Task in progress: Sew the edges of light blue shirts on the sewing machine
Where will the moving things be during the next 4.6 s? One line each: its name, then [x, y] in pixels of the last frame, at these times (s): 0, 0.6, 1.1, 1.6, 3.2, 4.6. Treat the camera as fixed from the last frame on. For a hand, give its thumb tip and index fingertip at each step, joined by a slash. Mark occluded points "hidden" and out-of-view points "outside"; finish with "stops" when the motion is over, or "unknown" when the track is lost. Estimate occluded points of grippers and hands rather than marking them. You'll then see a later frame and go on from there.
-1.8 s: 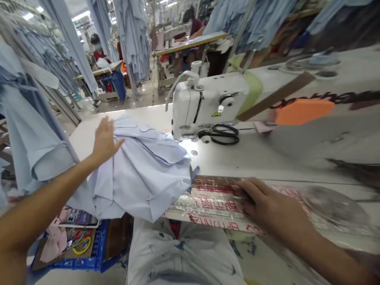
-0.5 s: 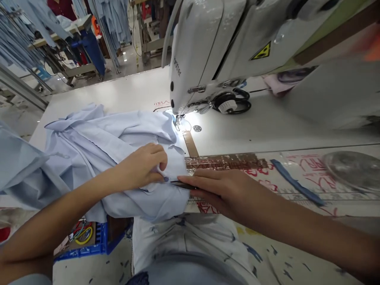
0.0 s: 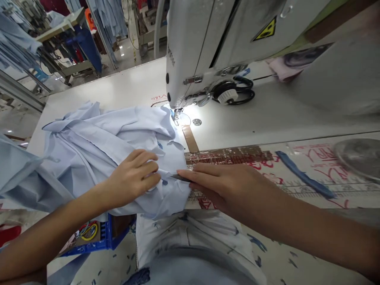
small metal thread snips: [180, 177] [173, 184] [172, 183] [172, 183] [182, 165] [166, 147]
left hand: [159, 176]/[158, 177] [158, 188]/[162, 186] [159, 188]/[163, 185] [159, 188]/[163, 185] [160, 152]/[158, 147] [152, 138]/[152, 141]
right hand: [197, 179]/[177, 171] [201, 186]/[174, 179] [201, 185]/[175, 181] [203, 186]/[175, 180] [200, 168]/[179, 159] [173, 148]/[172, 153]

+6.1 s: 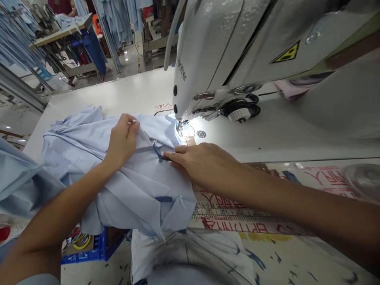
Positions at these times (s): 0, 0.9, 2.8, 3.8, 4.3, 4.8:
light blue shirt: [122, 173] [116, 175] [108, 193] [117, 180] [123, 195] [127, 176]
small metal thread snips: [166, 158] [157, 158] hidden [217, 140] [219, 175] [201, 159]
left hand: [137, 127]/[139, 128] [120, 105]/[122, 109] unknown
right hand: [180, 160]/[168, 158] [160, 157]/[144, 152] [196, 190]/[177, 172] [193, 150]/[208, 156] [197, 203]/[197, 176] [190, 161]/[191, 166]

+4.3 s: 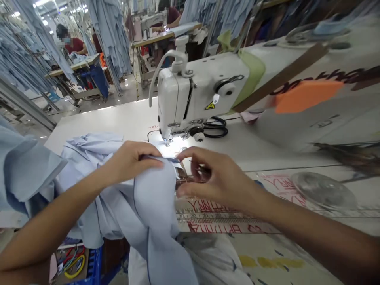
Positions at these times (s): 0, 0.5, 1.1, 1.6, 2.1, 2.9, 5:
light blue shirt: [122, 194] [125, 181] [125, 182] [129, 177] [127, 171] [128, 173] [125, 175]
small metal thread snips: [189, 177] [183, 169] [193, 155] [182, 170] [182, 176] [185, 176] [180, 155]
left hand: [163, 160]/[159, 164] [164, 183]/[180, 175] [169, 162]/[176, 161] [169, 159]/[177, 155] [169, 157]/[176, 155] [172, 159]/[179, 156] [161, 147]/[163, 143]
right hand: [173, 197]/[177, 180] [175, 171]/[176, 175] [192, 152]/[178, 148] [183, 161]/[177, 160] [181, 162]/[178, 166] [190, 164]/[185, 170] [187, 156]/[183, 160]

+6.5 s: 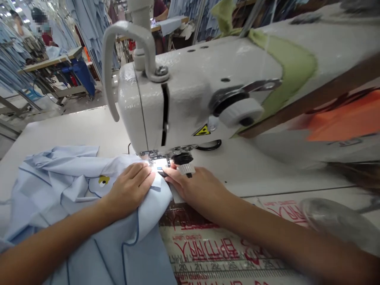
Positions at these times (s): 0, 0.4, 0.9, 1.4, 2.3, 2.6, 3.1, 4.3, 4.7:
light blue shirt: [95, 218] [90, 219] [97, 220] [93, 232] [90, 222] [90, 224] [90, 220] [89, 226] [87, 224]
small metal thread snips: [164, 173] [164, 172] [164, 170] [167, 167] [172, 162] [168, 178] [164, 177] [167, 192] [169, 208]
left hand: [151, 182]/[156, 176] [151, 179]/[156, 174] [150, 181]/[156, 174] [146, 196]/[160, 183] [137, 199]/[153, 193] [143, 208]/[155, 204] [144, 198]/[149, 199] [148, 209]/[158, 203] [152, 214]/[164, 203]

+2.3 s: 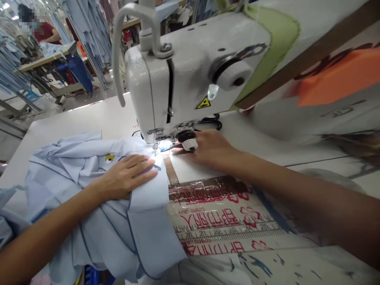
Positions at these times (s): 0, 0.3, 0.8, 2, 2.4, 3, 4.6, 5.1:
small metal thread snips: [176, 147] [173, 162] [168, 161] [173, 175] [175, 187] [176, 193] hidden hidden
left hand: [145, 181]/[159, 175] [151, 187]/[162, 183] [152, 180]/[156, 181] [156, 188]/[165, 183] [160, 192]/[170, 182] [151, 174]/[161, 158] [151, 170]/[159, 160] [150, 172]/[157, 160]
right hand: [180, 152]/[175, 149] [174, 162]/[162, 159] [173, 162]/[161, 155] [175, 167]/[161, 163] [177, 174]/[165, 173] [175, 177]/[166, 175] unknown

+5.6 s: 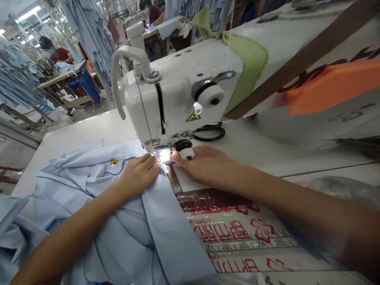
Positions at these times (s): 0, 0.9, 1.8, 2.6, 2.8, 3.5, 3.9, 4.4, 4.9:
small metal thread snips: [169, 163] [182, 170] [178, 186] [200, 178] [190, 185] [189, 198] [195, 197] [192, 211] [187, 197]
left hand: [159, 167]/[159, 169] [157, 170]/[157, 175] [157, 188]/[162, 184] [160, 193]/[164, 194] [161, 191]/[162, 192] [166, 194]/[167, 195] [161, 182]/[166, 179] [165, 186]/[170, 184] [177, 241]/[173, 237]
right hand: [181, 162]/[179, 166] [182, 172]/[173, 163] [190, 177]/[162, 171] [199, 187]/[190, 191] [196, 181]/[183, 185] [183, 185]/[175, 186] [182, 180]/[177, 183] [180, 192]/[184, 197] [185, 180]/[176, 183]

